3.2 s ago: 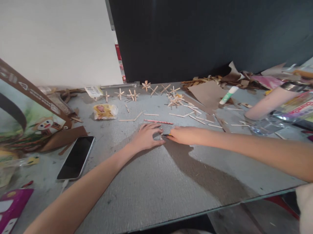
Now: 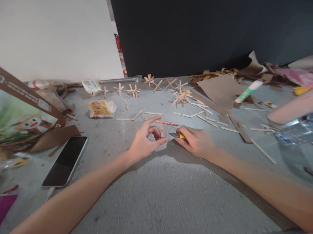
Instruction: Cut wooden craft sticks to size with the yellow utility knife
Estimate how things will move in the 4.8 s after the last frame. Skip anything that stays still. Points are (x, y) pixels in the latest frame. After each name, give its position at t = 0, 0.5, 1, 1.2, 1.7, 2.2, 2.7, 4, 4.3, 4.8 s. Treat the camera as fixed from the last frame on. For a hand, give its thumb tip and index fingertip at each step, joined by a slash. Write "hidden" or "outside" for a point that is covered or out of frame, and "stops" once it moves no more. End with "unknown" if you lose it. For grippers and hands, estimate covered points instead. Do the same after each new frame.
yellow utility knife: (180, 136) (181, 135) (175, 138) (174, 139) stops
short wooden craft stick: (162, 128) (163, 132) (162, 138) stops
left hand: (168, 139)/(162, 117) (168, 142)/(166, 122) (166, 146)/(164, 136) stops
right hand: (175, 139)/(177, 137) (175, 138)/(176, 134) (175, 140)/(173, 138) (173, 142)/(174, 141) stops

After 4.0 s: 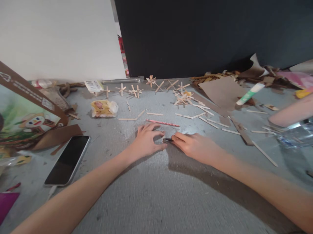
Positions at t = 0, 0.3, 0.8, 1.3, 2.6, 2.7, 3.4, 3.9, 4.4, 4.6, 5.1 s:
yellow utility knife: (174, 140) (174, 141) (174, 140) (173, 141) (193, 142) (192, 146) (192, 135) (188, 139) (187, 140) stops
short wooden craft stick: (163, 140) (162, 139) (162, 138) (163, 139) (168, 125) (167, 125) (173, 151) (166, 150) (167, 149) (166, 147) (162, 143)
left hand: (167, 146)/(164, 138) (167, 146)/(165, 138) (167, 145)/(164, 137) (167, 145)/(165, 137) (167, 132)/(167, 134) (170, 133)/(168, 134) (165, 144)/(170, 148) (166, 147)/(167, 144) (174, 152)/(172, 146) (171, 145)/(171, 141) (158, 143)/(162, 138)
right hand: (179, 142)/(176, 143) (180, 142)/(175, 144) (178, 142)/(174, 142) (177, 142)/(175, 145) (185, 130)/(183, 133) (183, 132)/(180, 136) (183, 131)/(186, 135) (184, 139)/(181, 138) (185, 141)/(182, 140) (186, 140)/(180, 138) (184, 140)/(180, 137)

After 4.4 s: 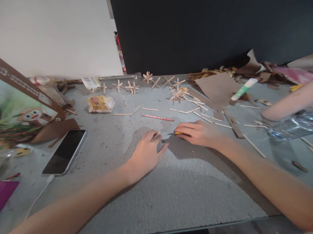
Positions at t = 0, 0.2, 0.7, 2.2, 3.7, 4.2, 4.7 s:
yellow utility knife: (179, 133) (178, 132) (178, 132) (169, 139) (170, 138) stops
short wooden craft stick: (159, 143) (158, 141) (155, 137) (159, 135) stops
left hand: (167, 145)/(165, 140) (163, 139)/(164, 135) (151, 136)/(156, 133) (159, 144)/(158, 140) (160, 145)/(158, 141) stops
right hand: (177, 134)/(175, 134) (177, 133)/(173, 132) (176, 133)/(173, 131) (169, 140)/(171, 142) (169, 141)/(173, 140) (170, 138)/(175, 138) (168, 138)/(174, 138)

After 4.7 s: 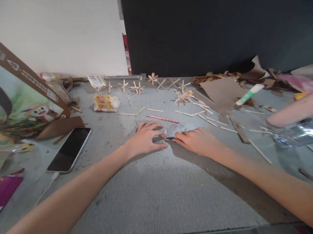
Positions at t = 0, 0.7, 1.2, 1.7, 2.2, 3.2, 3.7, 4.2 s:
yellow utility knife: (176, 138) (175, 139) (174, 138) (175, 139) (175, 139) (175, 140) (176, 138) (186, 140)

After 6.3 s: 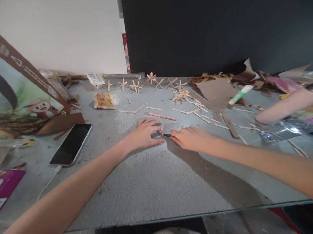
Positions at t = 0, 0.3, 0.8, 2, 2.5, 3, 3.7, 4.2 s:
yellow utility knife: (173, 135) (173, 136) (172, 138) (177, 131) (186, 125) (190, 134) (191, 133) (184, 136)
short wooden craft stick: (162, 133) (161, 133) (162, 133) (161, 133) (161, 132) (173, 128) (184, 129) (173, 133)
left hand: (163, 141)/(161, 137) (164, 142)/(161, 137) (164, 142)/(160, 137) (165, 141)/(165, 130) (163, 141)/(163, 126) (177, 138)/(173, 118) (186, 145)/(185, 113) (170, 141)/(173, 125)
right hand: (171, 138)/(174, 137) (172, 138)/(174, 137) (176, 139)/(175, 139) (174, 132)/(178, 134) (181, 125)/(185, 133) (179, 127)/(178, 130) (184, 120)/(180, 129) (169, 136)/(174, 138)

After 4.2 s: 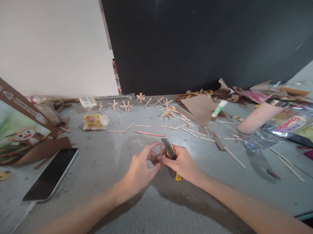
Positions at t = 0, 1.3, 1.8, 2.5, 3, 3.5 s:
yellow utility knife: (171, 156) (165, 157) (169, 158) (172, 155) (176, 153) (170, 165)
short wooden craft stick: (161, 153) (151, 144) (149, 142) (159, 156) (157, 143) (152, 144)
left hand: (159, 162)/(160, 144) (153, 151)/(152, 153) (152, 148)/(154, 143) (161, 163)/(166, 169) (159, 153)/(160, 152) (155, 151)/(154, 153)
right hand: (156, 157)/(162, 158) (160, 156)/(160, 159) (161, 150)/(163, 153) (159, 152)/(162, 154) (169, 142)/(167, 146) (160, 160)/(165, 168)

